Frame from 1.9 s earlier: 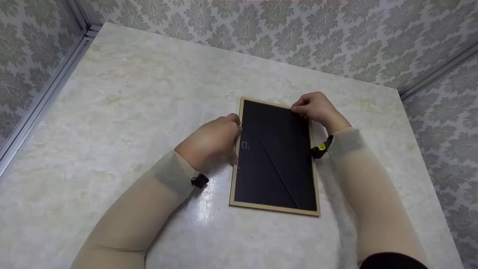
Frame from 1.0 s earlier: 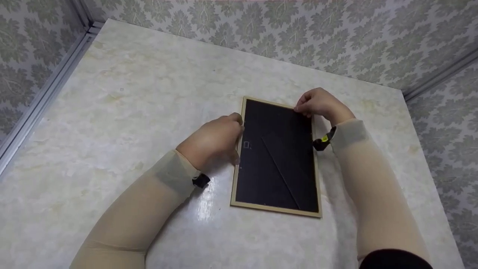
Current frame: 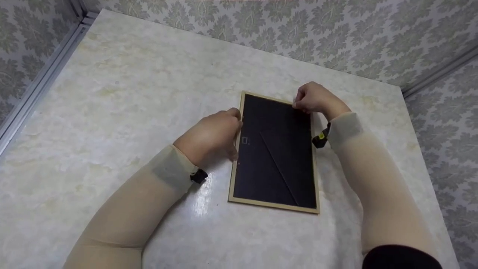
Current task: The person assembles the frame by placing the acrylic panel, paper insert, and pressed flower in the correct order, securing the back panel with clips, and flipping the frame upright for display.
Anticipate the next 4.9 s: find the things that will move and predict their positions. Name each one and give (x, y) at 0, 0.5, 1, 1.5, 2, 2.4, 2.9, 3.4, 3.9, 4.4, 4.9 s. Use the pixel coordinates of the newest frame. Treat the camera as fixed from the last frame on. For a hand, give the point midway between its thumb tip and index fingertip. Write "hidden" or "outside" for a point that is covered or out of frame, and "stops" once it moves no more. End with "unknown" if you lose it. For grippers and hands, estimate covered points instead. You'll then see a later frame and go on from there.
right hand: (290, 105) (304, 114) (309, 135) (308, 137) (307, 137) (307, 138) (307, 137) (308, 138) (307, 137) (306, 138) (308, 144)

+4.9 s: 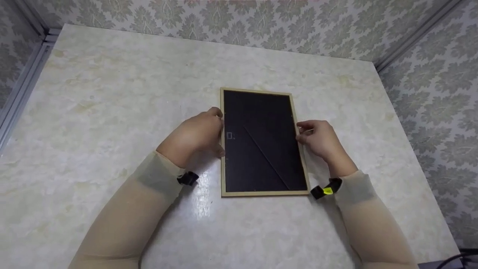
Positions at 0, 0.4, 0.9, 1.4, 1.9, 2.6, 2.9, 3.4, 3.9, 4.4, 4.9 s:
wooden picture frame with pressed flowers and black backing: (261, 140) (250, 152) (246, 155) (246, 155) (246, 155) (247, 155) (246, 155) (246, 155) (246, 155) (246, 155) (250, 146)
left hand: (217, 148) (202, 139) (205, 129) (205, 129) (203, 126) (200, 121) (202, 122) (203, 122) (200, 131) (202, 160) (206, 151)
right hand: (292, 130) (283, 138) (279, 140) (278, 140) (278, 141) (278, 141) (278, 141) (279, 141) (279, 140) (262, 161) (257, 169)

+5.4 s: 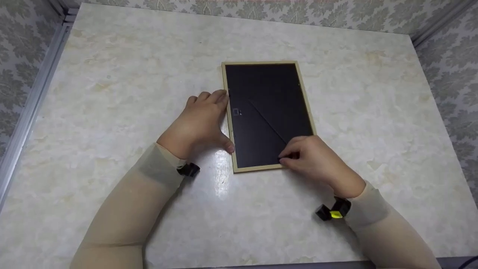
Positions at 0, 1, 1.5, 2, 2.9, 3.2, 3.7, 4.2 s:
right hand: (276, 159) (279, 164) (279, 164) (279, 164) (281, 164) (280, 152) (290, 116) (290, 135)

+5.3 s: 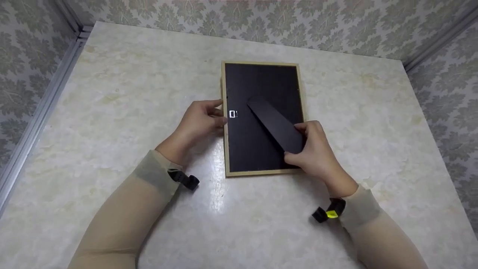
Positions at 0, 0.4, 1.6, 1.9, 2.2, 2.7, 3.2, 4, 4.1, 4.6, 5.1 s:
wooden picture frame with pressed flowers and black backing: (264, 117) (267, 105) (261, 38) (267, 55) (265, 55) (265, 55) (266, 56) (276, 57) (280, 57) (283, 74) (281, 78)
left hand: (222, 108) (221, 98) (211, 52) (211, 57) (211, 59) (211, 57) (211, 58) (220, 74) (225, 80) (251, 110) (268, 120)
right hand: (286, 137) (288, 135) (276, 97) (268, 107) (267, 109) (267, 108) (295, 87) (348, 33) (349, 28) (341, 5) (325, 3)

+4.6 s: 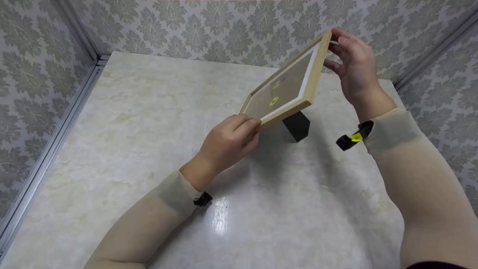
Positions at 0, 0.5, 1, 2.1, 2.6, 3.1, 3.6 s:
wooden picture frame with pressed flowers and black backing: (281, 93) (279, 97) (279, 99) (279, 99) (281, 96) (280, 90) (273, 85)
left hand: (253, 126) (269, 134) (248, 110) (245, 86) (236, 90) (225, 96) (218, 103)
right hand: (329, 35) (315, 34) (343, 54) (324, 100) (339, 88) (345, 66) (333, 47)

